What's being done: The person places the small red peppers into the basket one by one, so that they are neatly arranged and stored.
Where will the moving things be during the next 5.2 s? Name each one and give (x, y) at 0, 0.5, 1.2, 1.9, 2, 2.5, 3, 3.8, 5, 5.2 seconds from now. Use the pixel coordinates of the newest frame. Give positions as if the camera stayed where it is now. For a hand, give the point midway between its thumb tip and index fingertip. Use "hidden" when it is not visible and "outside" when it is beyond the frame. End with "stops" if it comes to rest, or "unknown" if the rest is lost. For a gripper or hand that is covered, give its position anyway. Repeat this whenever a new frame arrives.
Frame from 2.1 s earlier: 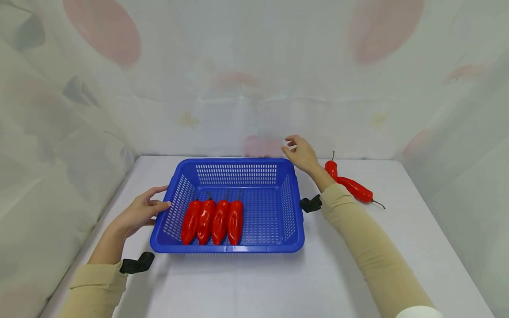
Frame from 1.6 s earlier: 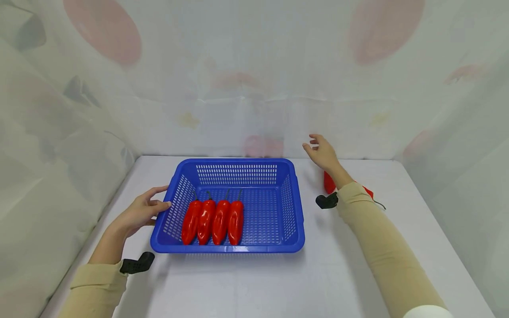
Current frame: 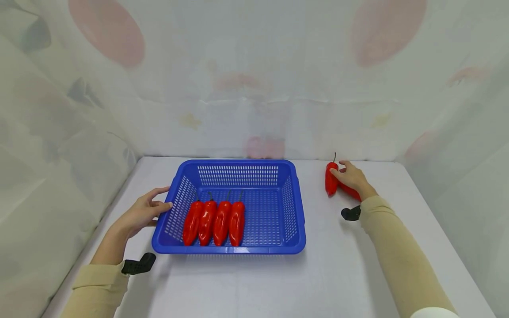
small red pepper: (332, 178) (331, 178) (329, 176) (321, 173) (321, 173) (321, 171) (318, 167) (305, 163) (272, 176) (268, 178)
right hand: (331, 166) (329, 169) (326, 166) (319, 163) (319, 162) (318, 159) (314, 155) (301, 150) (266, 163) (262, 165)

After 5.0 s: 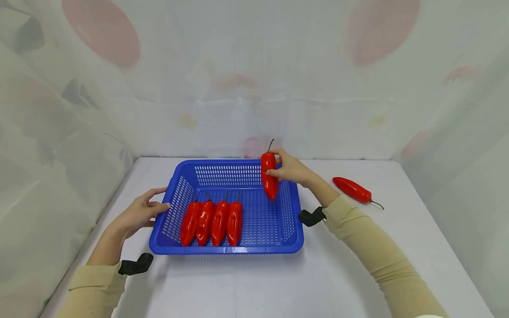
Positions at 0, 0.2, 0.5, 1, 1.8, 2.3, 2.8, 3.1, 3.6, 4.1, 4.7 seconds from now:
small red pepper: (270, 176) (266, 177) (261, 183) (256, 188) (256, 198) (252, 205) (251, 211) (251, 215) (251, 218) (253, 218) (251, 222)
right hand: (264, 162) (260, 165) (255, 169) (250, 176) (248, 187) (244, 193) (243, 199) (243, 203) (244, 208) (247, 203) (247, 207)

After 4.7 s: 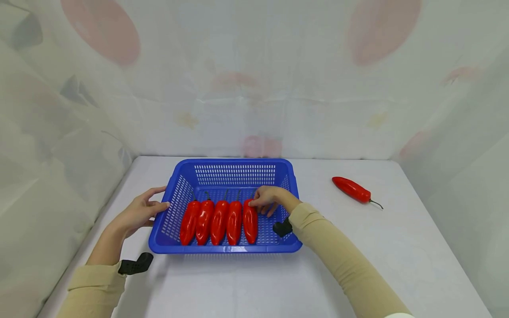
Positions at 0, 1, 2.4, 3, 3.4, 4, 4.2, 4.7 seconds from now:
right hand: (246, 207) (246, 208) (276, 158) (305, 156) (318, 163) (340, 170) (344, 173) (349, 183)

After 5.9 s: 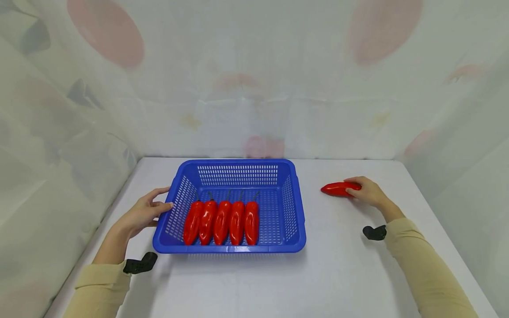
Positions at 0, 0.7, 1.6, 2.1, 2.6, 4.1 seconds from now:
small red pepper: (341, 189) (342, 190) (341, 190) (340, 190) (339, 188) (331, 178)
right hand: (342, 186) (351, 178) (356, 185) (352, 183) (347, 180) (331, 163)

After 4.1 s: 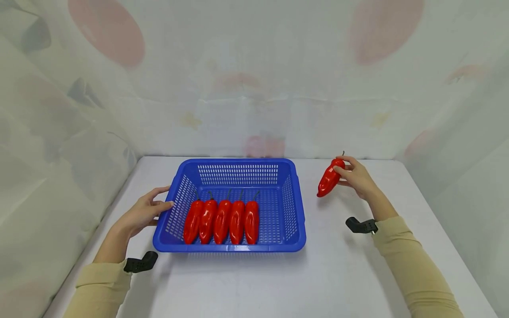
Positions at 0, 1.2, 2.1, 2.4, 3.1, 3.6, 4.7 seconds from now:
small red pepper: (331, 178) (296, 179) (271, 194) (266, 198) (263, 207) (265, 216) (265, 222)
right hand: (332, 162) (288, 162) (260, 177) (254, 183) (252, 189) (254, 197) (257, 203)

